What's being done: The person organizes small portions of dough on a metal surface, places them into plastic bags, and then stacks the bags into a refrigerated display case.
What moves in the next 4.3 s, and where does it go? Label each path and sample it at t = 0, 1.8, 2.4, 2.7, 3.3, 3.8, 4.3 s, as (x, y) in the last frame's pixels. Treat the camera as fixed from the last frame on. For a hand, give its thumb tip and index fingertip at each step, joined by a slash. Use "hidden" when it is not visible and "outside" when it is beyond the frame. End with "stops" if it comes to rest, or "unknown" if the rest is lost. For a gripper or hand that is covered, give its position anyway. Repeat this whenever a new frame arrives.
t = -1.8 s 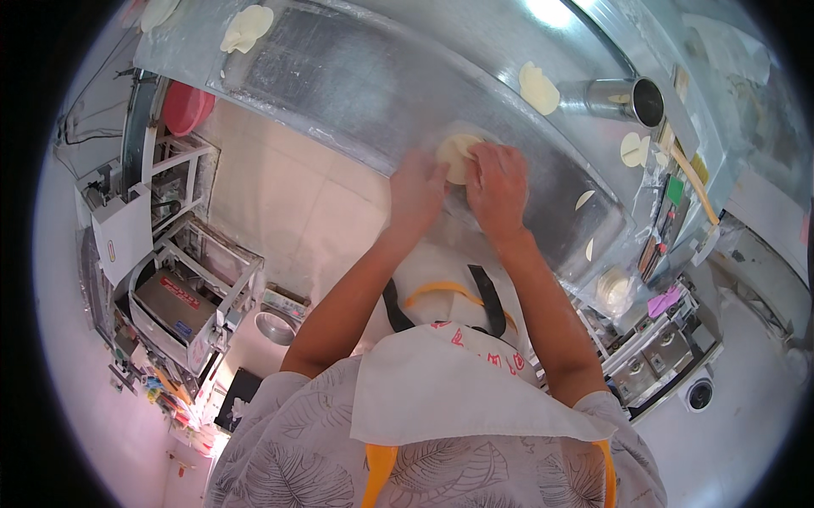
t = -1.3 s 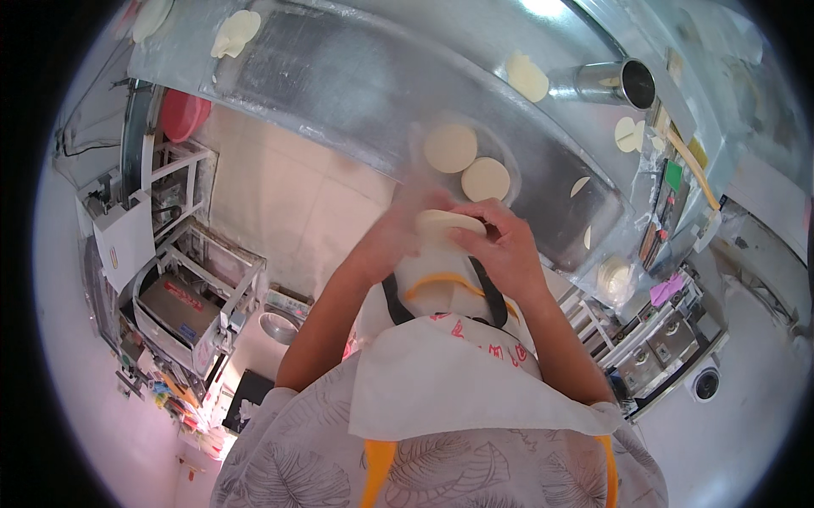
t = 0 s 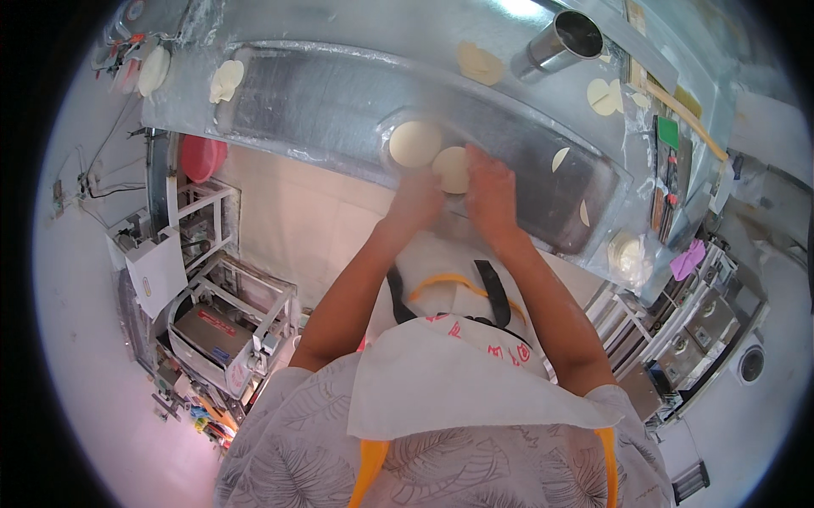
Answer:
left hand: (440, 178)/(430, 183) (358, 169)/(367, 154) (399, 125)/(410, 130) (426, 126)/(438, 127) (447, 132)/(457, 135) (438, 135)/(442, 130) (411, 119)/(410, 118)
right hand: (478, 175)/(475, 150) (483, 211)/(522, 164) (491, 138)/(477, 134) (475, 123)/(466, 128) (462, 137)/(451, 139) (442, 159)/(439, 155) (452, 178)/(451, 171)

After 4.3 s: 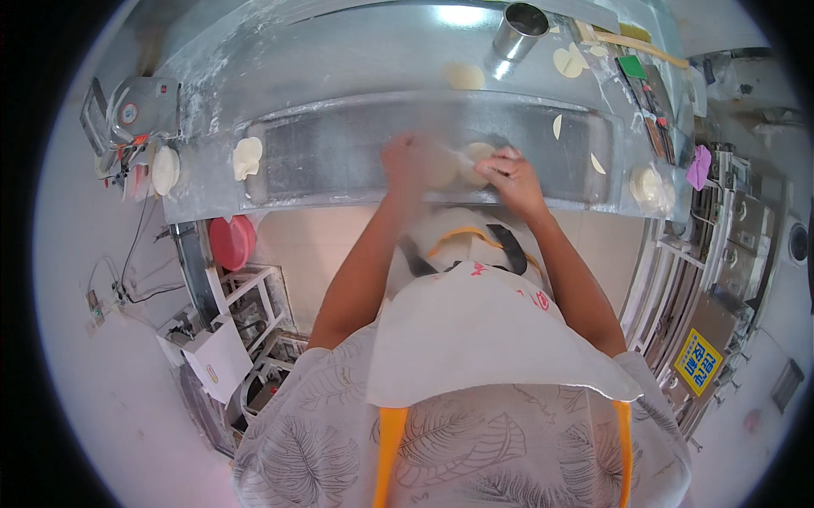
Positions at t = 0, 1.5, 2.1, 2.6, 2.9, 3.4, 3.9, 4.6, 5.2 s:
clear bag of round dough wrappers: (458, 166) (499, 167) (643, 246) (673, 339) (672, 385) (622, 450) (568, 485) (473, 507) outside
clear bag of round dough wrappers: (650, 188) (684, 200) (689, 345) (635, 425) (617, 450) (584, 468) (531, 501) (455, 507) outside
left hand: (429, 137)/(427, 138) (488, 170)/(485, 168) (642, 244)/(642, 240) (681, 333)/(680, 330) (676, 380)/(677, 379) (628, 447)/(628, 445) (571, 483)/(571, 481) (476, 507)/(475, 505) outside
right hand: (481, 171)/(478, 167) (671, 203)/(673, 198) (657, 334)/(656, 332) (615, 405)/(612, 404) (597, 434)/(594, 434) (570, 455)/(567, 454) (525, 489)/(523, 487) (448, 497)/(447, 496) (382, 507)/(381, 506)

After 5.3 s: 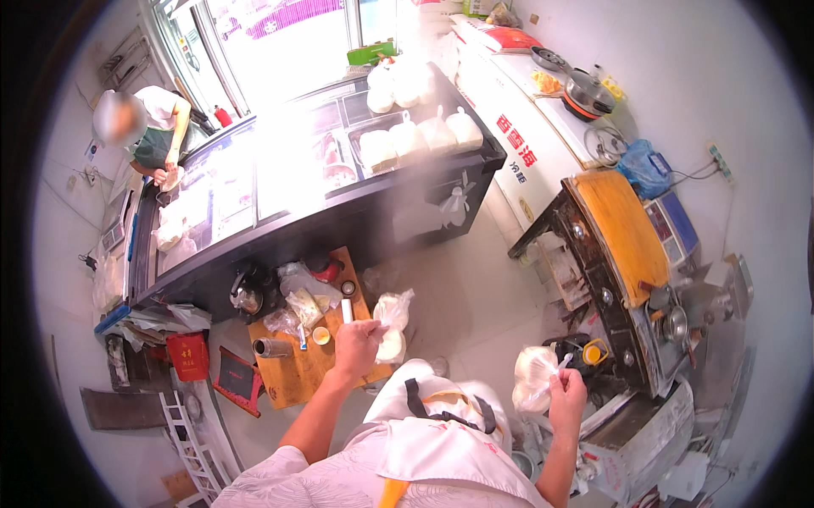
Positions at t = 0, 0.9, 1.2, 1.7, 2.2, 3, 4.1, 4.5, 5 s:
clear bag of round dough wrappers: (392, 326) (342, 143) (342, 141) (343, 125) stops
clear bag of round dough wrappers: (534, 378) (521, 119) (502, 95) (476, 73) (472, 75) (471, 74) (459, 67) (429, 74) (422, 81)
clear bag of round dough wrappers: (380, 95) (380, 95) (380, 95) (382, 92) (371, 96) (365, 104) stops
clear bag of round dough wrappers: (404, 91) (404, 91) (404, 91) (404, 91) (404, 91) (398, 91) (384, 97) stops
clear bag of round dough wrappers: (425, 88) (425, 88) (425, 88) (425, 88) (425, 88) (425, 88) (414, 92) (407, 93) (406, 93)
left hand: (386, 329)/(381, 327) (328, 138)/(325, 143) (329, 139)/(326, 145) (377, 95)/(365, 101) (363, 92)/(359, 98) (391, 85)/(387, 90) (408, 83)/(404, 88) (402, 85)/(397, 88) (403, 83)/(397, 86)
right hand: (553, 377)/(555, 377) (536, 127)/(536, 129) (522, 102)/(523, 105) (494, 81)/(495, 84) (489, 83)/(490, 84) (487, 81)/(489, 84) (470, 75)/(471, 76) (433, 77)/(435, 79) (423, 81)/(425, 83)

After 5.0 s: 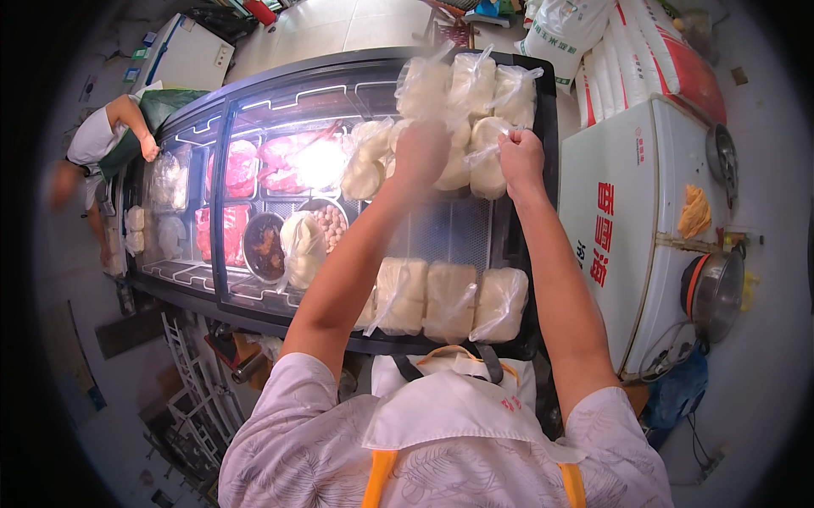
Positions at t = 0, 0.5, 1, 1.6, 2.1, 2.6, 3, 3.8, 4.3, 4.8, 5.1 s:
clear bag of round dough wrappers: (303, 248) (303, 248) (306, 252) (303, 203) (327, 165) (328, 157) stops
left hand: (453, 137)/(439, 138) (428, 146)/(419, 143) (297, 247)/(279, 246) (289, 203)/(286, 212) (316, 158)/(307, 160) (375, 247)/(371, 240) (423, 259)/(419, 253) (376, 258)/(369, 248) (362, 242)/(355, 240) (367, 184)/(372, 167) (360, 181)/(365, 173)
right hand: (499, 136)/(503, 138) (513, 155)/(520, 151) (560, 224)/(562, 218) (559, 239)/(560, 232) (560, 259)/(563, 251) (522, 280)/(530, 268) (441, 262)/(445, 256) (492, 265)/(499, 260) (502, 279)/(507, 266) (526, 317)/(530, 308) (533, 325)/(537, 316)

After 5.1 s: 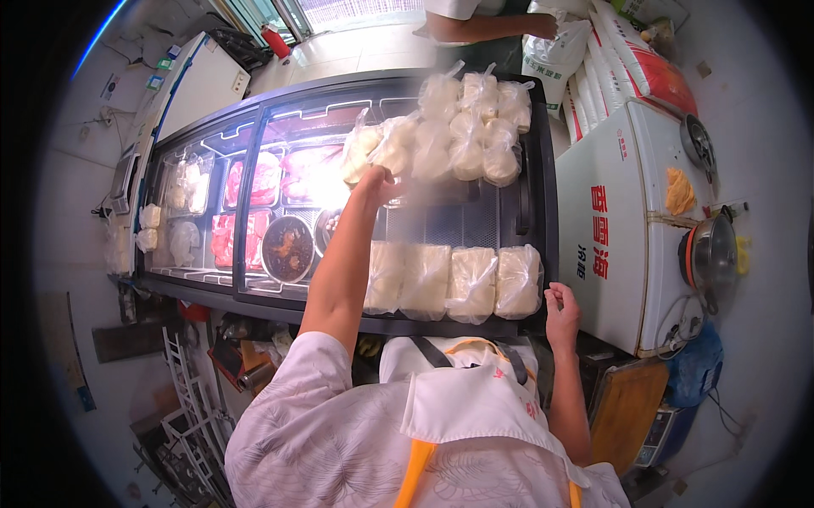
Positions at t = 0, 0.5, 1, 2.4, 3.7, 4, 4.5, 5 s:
left hand: (385, 178)/(387, 175) (369, 172)/(373, 167) (352, 286)/(355, 287) (397, 499)/(396, 497) (217, 458)/(216, 457) (213, 445)/(213, 444) (175, 385)/(176, 383) (147, 325)/(148, 325)
right hand: (550, 291)/(552, 284) (556, 290)/(559, 282) (529, 291)/(531, 275) (361, 485)/(361, 479) (199, 416)/(198, 413) (174, 393)/(176, 389) (160, 356)/(162, 353) (153, 328)/(155, 324)

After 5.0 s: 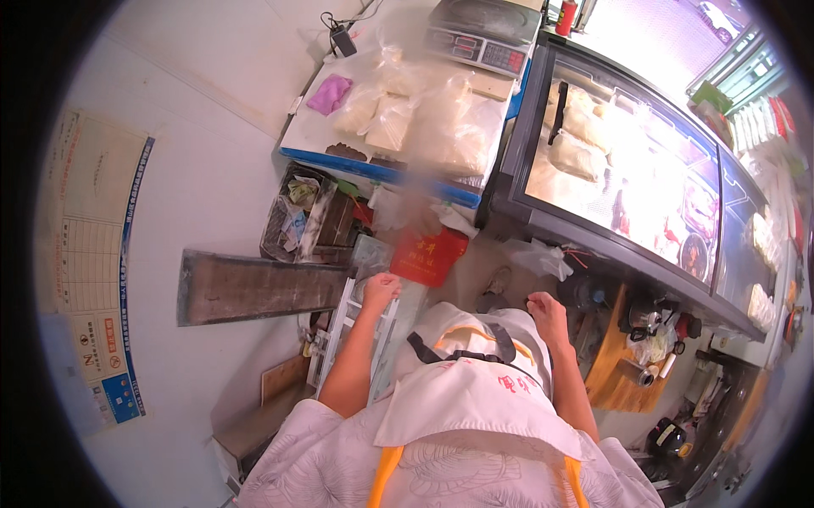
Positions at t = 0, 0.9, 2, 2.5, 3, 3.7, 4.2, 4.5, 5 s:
clear bag of noodles: (445, 114) (445, 114) (444, 113) (455, 111) (462, 96) (472, 99) stops
left hand: (398, 281)/(397, 280) (427, 160)/(420, 152) (437, 148)/(438, 137) (448, 94)/(439, 92) (451, 77)/(446, 79) (457, 111)/(456, 102) (457, 167)/(467, 139) unknown
right hand: (531, 304)/(533, 298) (527, 210)/(526, 208) (482, 168)/(485, 174) (510, 174)/(508, 180) (531, 181)/(527, 186) (537, 188)/(533, 192) (539, 198)/(535, 202) stops

